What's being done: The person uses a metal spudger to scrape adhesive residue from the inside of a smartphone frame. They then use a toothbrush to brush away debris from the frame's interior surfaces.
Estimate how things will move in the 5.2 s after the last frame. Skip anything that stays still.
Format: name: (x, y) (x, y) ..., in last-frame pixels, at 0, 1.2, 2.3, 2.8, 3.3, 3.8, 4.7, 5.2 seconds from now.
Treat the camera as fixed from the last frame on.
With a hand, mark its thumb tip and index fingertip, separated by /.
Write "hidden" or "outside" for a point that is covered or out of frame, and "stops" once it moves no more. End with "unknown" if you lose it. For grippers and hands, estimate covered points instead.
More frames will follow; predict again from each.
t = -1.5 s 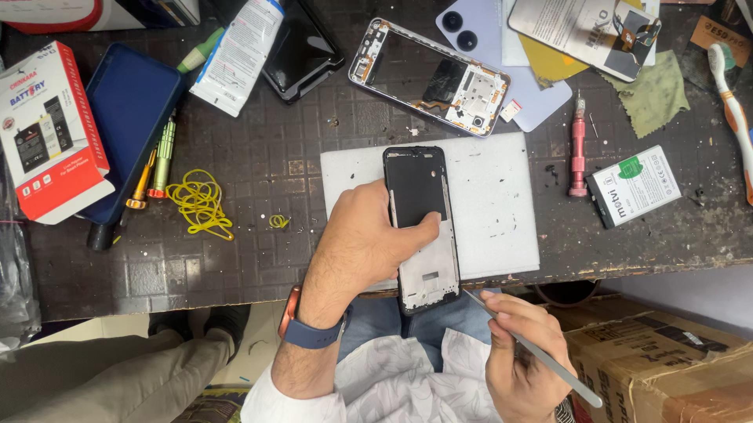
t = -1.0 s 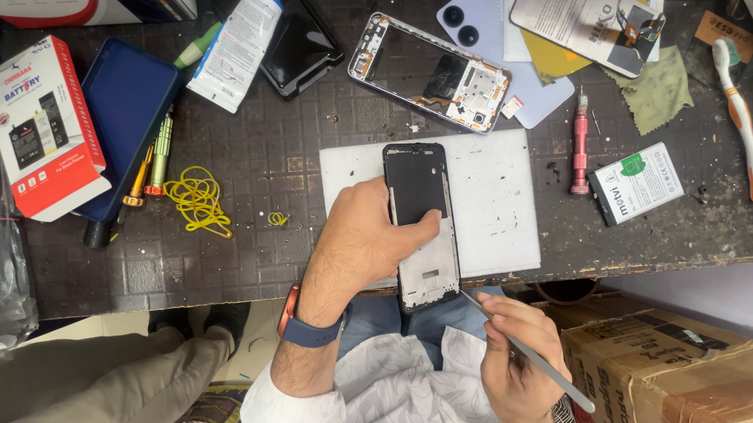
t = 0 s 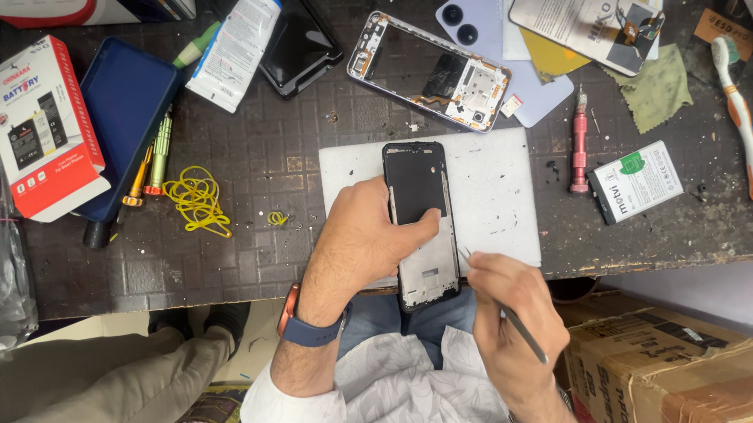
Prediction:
black and silver smartphone frame: (421, 226) (419, 224) (419, 225) (419, 226) (418, 226) (420, 228) (409, 204) (429, 220)
metal tweezers (spudger tool): (506, 308) (506, 173) hidden (425, 124) (424, 124) (500, 111) (476, 214) (516, 237)
left hand: (434, 215)/(417, 217) (431, 214)/(416, 208) (433, 216)/(416, 216) (433, 217)/(414, 213) (433, 217)/(412, 211) (434, 217)/(415, 219) (406, 207)/(407, 173) (412, 235)/(402, 174)
right hand: (478, 278)/(478, 274) (476, 174)/(474, 168) (476, 142)/(464, 132) (436, 147)/(445, 131) (439, 149)/(452, 136) (476, 133)/(477, 132) (455, 247)/(467, 227) (498, 254)/(491, 236)

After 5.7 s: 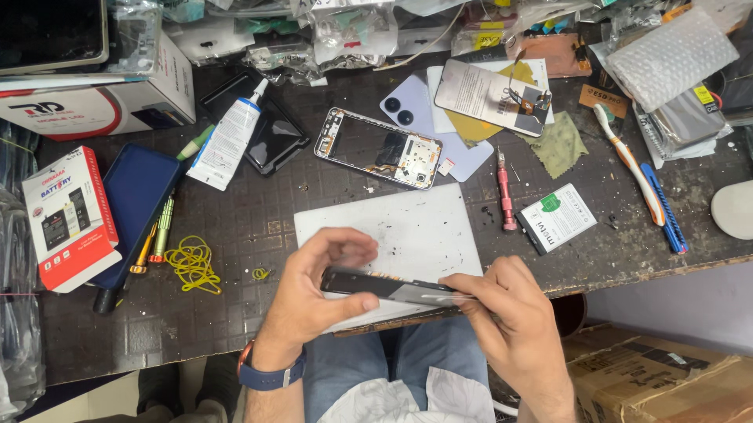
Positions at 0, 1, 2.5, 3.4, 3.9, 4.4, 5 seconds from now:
black and silver smartphone frame: (394, 290) (390, 277) (385, 281) (387, 255) (395, 258) stops
metal tweezers (spudger tool): (505, 235) (588, 165) hidden (519, 278) (486, 254) (478, 248) (481, 243)
left hand: (378, 302)/(365, 241) (378, 282)/(380, 265) (360, 283)/(356, 265) (374, 263)/(366, 257) (382, 264)/(371, 250) stops
right hand: (459, 298)/(449, 277) (596, 174)/(568, 157) (523, 85)/(498, 71) (485, 275)/(494, 265) (461, 268)/(455, 252) (455, 260)/(451, 251) (455, 258)/(451, 247)

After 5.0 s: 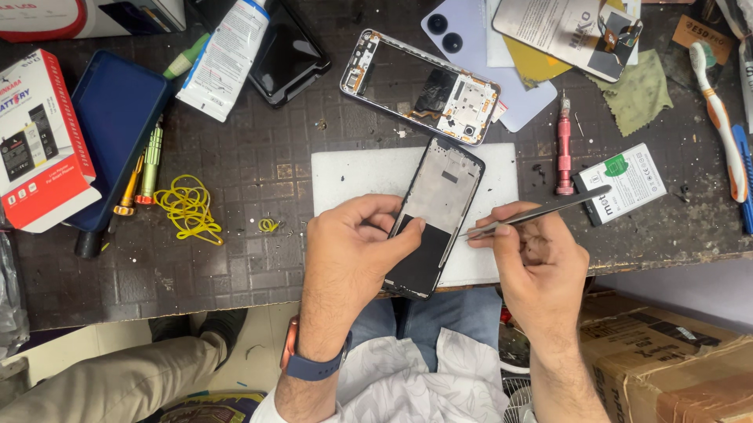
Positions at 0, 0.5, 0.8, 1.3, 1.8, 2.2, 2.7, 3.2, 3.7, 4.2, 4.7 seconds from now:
black and silver smartphone frame: (433, 219) (433, 217) (433, 216) (432, 216) (432, 212) (433, 213) (428, 230) (422, 234) (422, 235) (424, 237) (425, 241)
metal tweezers (spudger tool): (538, 211) (532, 212) (533, 210) (504, 217) (499, 212) (514, 205) (483, 316) (515, 267) (519, 218) (510, 195) (560, 178)
left hand: (419, 227)/(402, 205) (419, 226)/(402, 206) (418, 227)/(401, 207) (417, 225)/(400, 207) (416, 223)/(397, 205) (417, 222)/(398, 206) (428, 223)/(390, 245) (427, 221)/(403, 236) (428, 220)/(400, 241) (429, 222)/(406, 240) (427, 230)/(403, 248)
right hand: (502, 225)/(498, 211) (498, 224)/(494, 214) (500, 222)/(498, 210) (476, 241)/(472, 230) (476, 241)/(467, 230) (483, 229)/(476, 219) (460, 283)/(460, 268) (476, 246)/(478, 232) (483, 209)/(484, 196) (479, 189)/(479, 175) (511, 173)/(514, 171)

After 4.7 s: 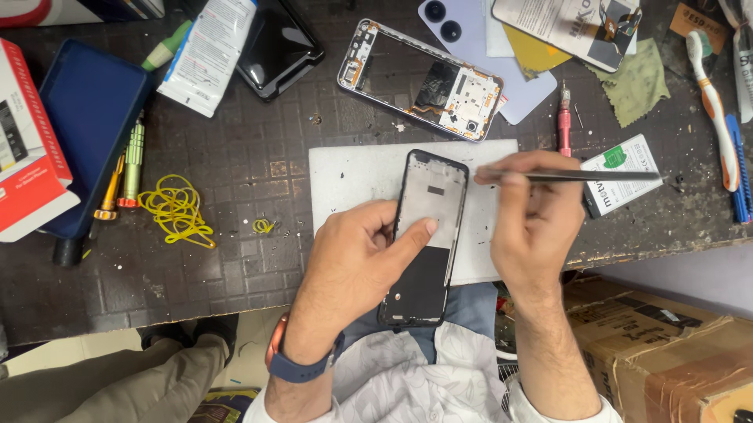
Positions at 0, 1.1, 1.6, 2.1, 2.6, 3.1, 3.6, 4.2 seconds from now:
black and silver smartphone frame: (425, 239) (389, 186) (389, 186) (388, 186) (389, 185) (387, 185) (387, 184) (447, 297)
metal tweezers (spudger tool): (565, 175) (553, 223) (554, 221) (547, 210) (547, 236) (518, 256) (550, 255) (598, 241)
left hand: (428, 228)/(402, 246) (405, 211)/(385, 184) (404, 212)/(386, 185) (404, 210)/(386, 184) (404, 208)/(386, 180) (400, 207)/(385, 177) (402, 209)/(385, 179) (428, 295)/(424, 297)
right hand: (513, 169)/(517, 166) (505, 228)/(502, 221) (506, 224)/(504, 218) (499, 219)/(496, 213) (495, 228)/(496, 224) (479, 223)/(477, 215) (494, 233)/(499, 228) (559, 269)/(541, 264)

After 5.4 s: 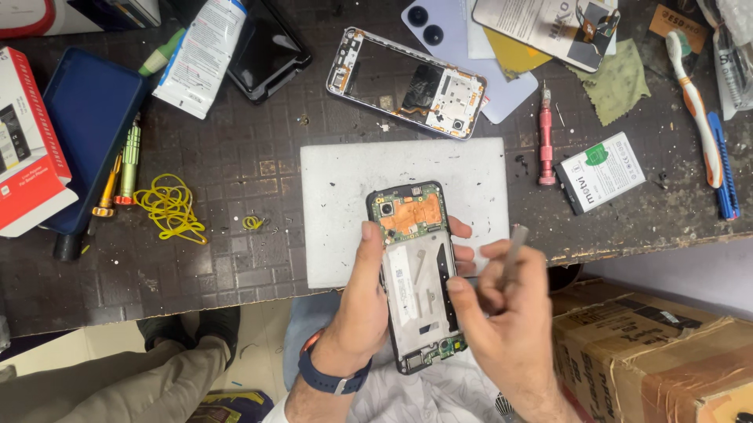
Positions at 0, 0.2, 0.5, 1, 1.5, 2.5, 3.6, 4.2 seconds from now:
black and silver smartphone frame: (418, 277) (419, 271) (422, 276) (425, 272) (421, 271) (416, 264) (417, 260) (418, 253)
metal tweezers (spudger tool): (513, 258) (522, 250) (470, 222) (436, 244) (438, 257) (501, 215) hidden (468, 192)
green motherboard with copper shield: (408, 213) (417, 207) (433, 215) (437, 211) (437, 204) (467, 219) (623, 346) (461, 198)
left hand: (361, 217)/(451, 218) (368, 208)/(452, 209) (388, 210)/(462, 235) (393, 209)/(463, 252) (397, 208)/(458, 229) (388, 207)/(458, 227) (396, 205)/(453, 207) (378, 197)/(446, 206)
right hand: (456, 280)/(482, 252) (464, 256)/(491, 211) (446, 247)/(453, 180) (452, 260)/(456, 180) (457, 249)/(457, 190) (461, 244)/(480, 182) (557, 358)/(600, 276) (454, 235)/(488, 173)

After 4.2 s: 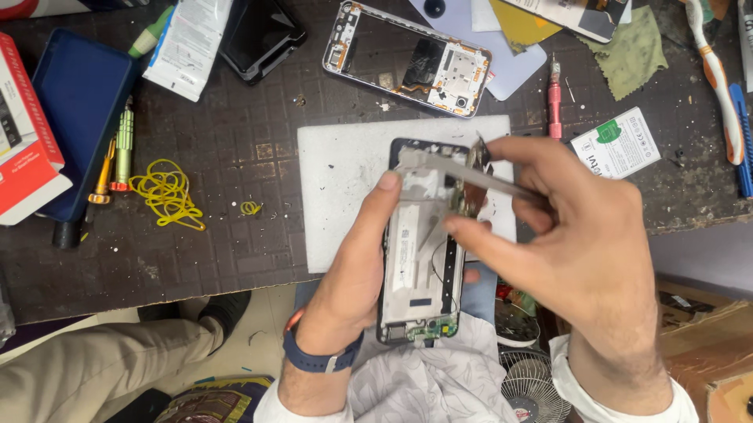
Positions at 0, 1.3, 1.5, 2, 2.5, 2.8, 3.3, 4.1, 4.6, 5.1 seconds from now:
black and silver smartphone frame: (424, 242) (407, 196) (410, 199) (407, 197) (407, 197) (407, 197) (407, 197) (410, 198) stops
metal tweezers (spudger tool): (476, 179) (491, 135) (479, 137) (543, 214) (487, 275) (482, 278) (483, 275) (481, 277) (479, 267) (470, 269)
green motherboard with copper shield: (469, 186) (471, 153) (461, 156) (445, 156) stops
left hand: (382, 184)/(453, 193) (370, 199)/(370, 178) (368, 202)/(371, 180) (366, 205)/(368, 189) (403, 288)/(348, 205) (396, 279)/(354, 208) (394, 274)/(355, 213) (392, 272)/(355, 213) (393, 274)/(362, 225) (393, 280)/(373, 235)
right hand: (460, 224)/(498, 159) (457, 183)/(498, 143) (450, 187)/(490, 141) (522, 224)/(508, 220) (447, 273)/(461, 260) (441, 275)/(455, 262) (446, 273)/(456, 261) (442, 273)/(453, 261) (453, 267)/(461, 262) (450, 269)/(458, 263)

